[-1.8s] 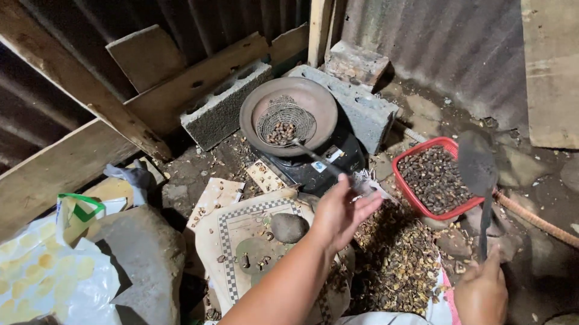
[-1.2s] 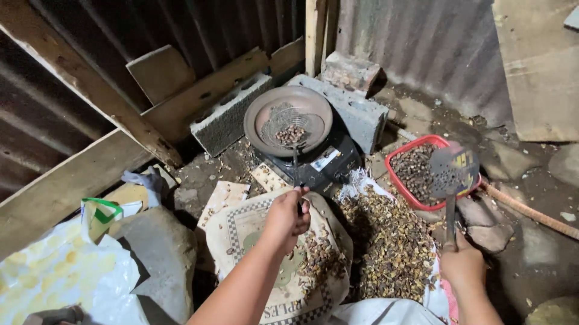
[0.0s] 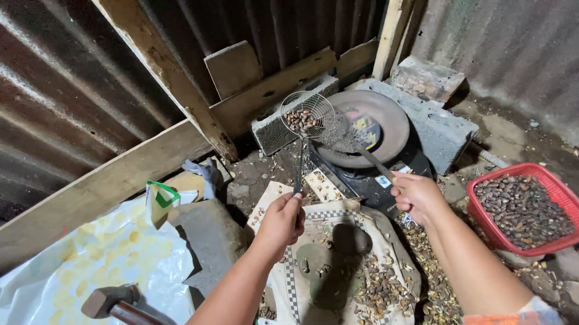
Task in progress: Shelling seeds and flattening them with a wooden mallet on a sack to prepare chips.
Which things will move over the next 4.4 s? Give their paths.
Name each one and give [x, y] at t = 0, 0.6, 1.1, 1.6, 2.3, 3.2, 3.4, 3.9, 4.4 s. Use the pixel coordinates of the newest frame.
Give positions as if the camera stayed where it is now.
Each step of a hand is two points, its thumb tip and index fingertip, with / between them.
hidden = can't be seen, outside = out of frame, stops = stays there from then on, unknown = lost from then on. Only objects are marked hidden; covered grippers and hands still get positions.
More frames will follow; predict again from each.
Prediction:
wire skimmer: [307, 115] [346, 132] [352, 139] [352, 139] [352, 139] [351, 142] [350, 133] [347, 97] [339, 86]
perforated metal spatula: [348, 132] [370, 119] [466, 118] [559, 215] [532, 217] [493, 159] [446, 122] [380, 123] [361, 118]
left hand: [299, 196]/[307, 199] [326, 199]/[335, 203] [310, 226]/[320, 244] [315, 275]/[313, 248] [332, 285]/[334, 275] [322, 197]/[330, 204] [319, 195]/[325, 201] [302, 169]/[314, 178] [290, 160]/[301, 170]
right hand: [395, 182]/[389, 173] [411, 180]/[410, 168] [495, 245]/[507, 213] [544, 298]/[556, 283] [562, 311]/[563, 297] [561, 271]/[551, 253] [500, 206]/[493, 192] [420, 172]/[420, 162] [408, 171]/[407, 153]

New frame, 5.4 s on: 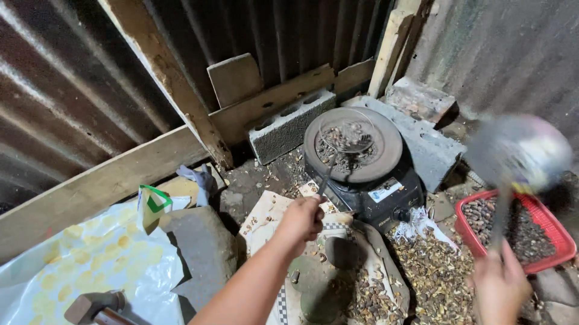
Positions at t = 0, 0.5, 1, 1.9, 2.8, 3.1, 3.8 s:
wire skimmer: [346, 131] [346, 151] [339, 148] [335, 150] [349, 151] stops
perforated metal spatula: [518, 153] [521, 221] stops
left hand: [317, 199]/[324, 204] [351, 246]/[345, 232] [305, 269]/[293, 245] [306, 276]/[308, 255] [329, 294]/[327, 287] [310, 285]/[312, 281] [283, 248]/[297, 242]
right hand: [489, 252]/[496, 236] [419, 233]/[424, 220] [401, 209]/[397, 199] [410, 218]/[403, 204] [337, 149]/[355, 140] [340, 151]/[347, 145] [316, 246]/[313, 234]

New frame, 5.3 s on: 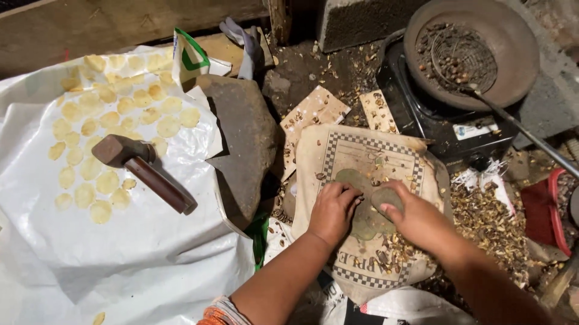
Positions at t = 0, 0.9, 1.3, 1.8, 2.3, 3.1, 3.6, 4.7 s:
round pounding stone: [386, 200] [377, 207] [367, 195] [373, 200] [353, 185] [366, 196] [383, 170] [387, 161]
first handful of roasted seeds: [359, 196] [353, 197] [349, 195] [343, 192] [343, 192] [343, 192] [343, 192] [379, 219]
left hand: [355, 203]/[361, 194] [350, 197]/[351, 186] [339, 200]/[337, 193] [350, 215]/[330, 178] [354, 222]/[324, 176] [357, 224]/[328, 174] [340, 202]/[341, 193] [374, 219]/[373, 221]
right hand: [380, 205]/[384, 188] [374, 213]/[384, 192] [364, 207]/[366, 180] [368, 204]/[374, 183] [350, 197]/[352, 173] [357, 206]/[358, 181] [384, 195]/[376, 174] [388, 203]/[393, 210]

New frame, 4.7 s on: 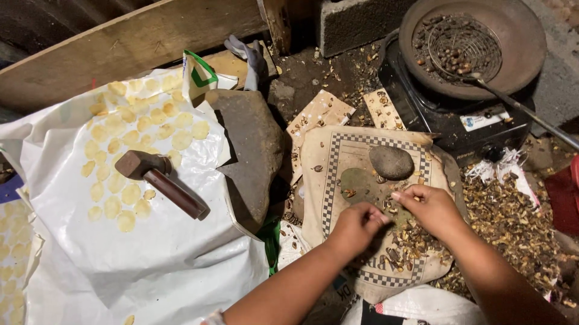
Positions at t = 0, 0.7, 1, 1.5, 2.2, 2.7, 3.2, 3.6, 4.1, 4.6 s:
wooden-handled mallet: [142, 166] [142, 166] [142, 166] [156, 158] [210, 134] [202, 112] [207, 127] [206, 120] [168, 91] [191, 124]
first handful of roasted seeds: [384, 215] [356, 192] [266, 184] [155, 174] [174, 156] [183, 144] [163, 156] [147, 165] hidden hidden
left hand: [380, 216]/[380, 218] [366, 176]/[378, 183] [134, 96]/[159, 94] [158, 169]/[164, 162] [189, 160]/[186, 157] [194, 148]/[189, 134] [169, 168]/[159, 158] [167, 171]/[160, 164] [198, 150]/[191, 149] [165, 173]/[162, 167]
right hand: [395, 199]/[401, 206] [405, 172]/[394, 163] [227, 179]/[229, 168] [179, 177]/[196, 165] [225, 151]/[245, 135] [218, 131]/[233, 128] [218, 140]/[240, 135] [214, 137]/[238, 131] [187, 121]/[210, 120] [197, 145]/[220, 137]

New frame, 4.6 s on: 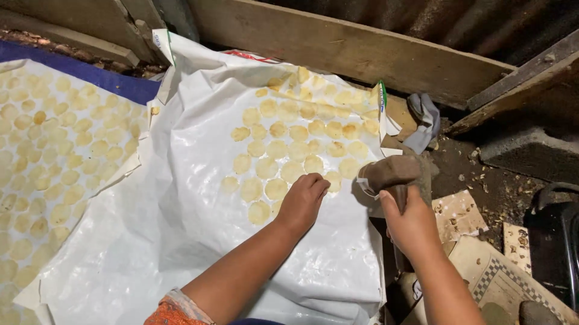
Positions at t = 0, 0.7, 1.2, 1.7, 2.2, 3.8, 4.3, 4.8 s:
wooden-handled mallet: [390, 172] [371, 187] [372, 191] [370, 161] [375, 185] [369, 243] stops
left hand: [325, 194]/[328, 187] [324, 191]/[329, 169] [317, 205]/[302, 174] [315, 206]/[300, 175] [310, 202]/[294, 173] unknown
right hand: [382, 194]/[396, 195] [363, 208]/[386, 202] [370, 205]/[394, 199] [369, 181]/[383, 189] [365, 208]/[385, 211] outside outside outside

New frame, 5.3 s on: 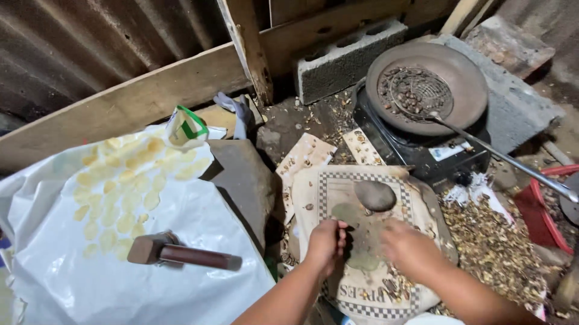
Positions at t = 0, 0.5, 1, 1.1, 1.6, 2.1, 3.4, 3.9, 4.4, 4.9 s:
round pounding stone: [375, 195] [390, 195] [382, 240] [387, 242] [389, 235] [383, 227] [367, 225] [376, 226] [370, 228] [366, 219]
second handful of roasted seeds: [348, 235] [362, 218] [358, 220] [358, 224] [369, 238] [365, 241] stops
left hand: [339, 220]/[347, 223] [370, 247]/[372, 236] [363, 243]/[361, 229] [360, 243]/[360, 230] [367, 239]/[361, 230] [360, 237]/[356, 227] [349, 235]/[345, 220] [343, 237]/[346, 224] [351, 225]/[348, 221] [336, 240]/[342, 220]
right hand: [383, 240]/[380, 225] [387, 204]/[385, 184] [385, 252]/[380, 223] [385, 251]/[383, 224] [385, 246]/[386, 222] [377, 229]/[384, 209] [368, 236]/[369, 210] [371, 229]/[382, 212] [372, 245]/[365, 221] [364, 229]/[362, 205]

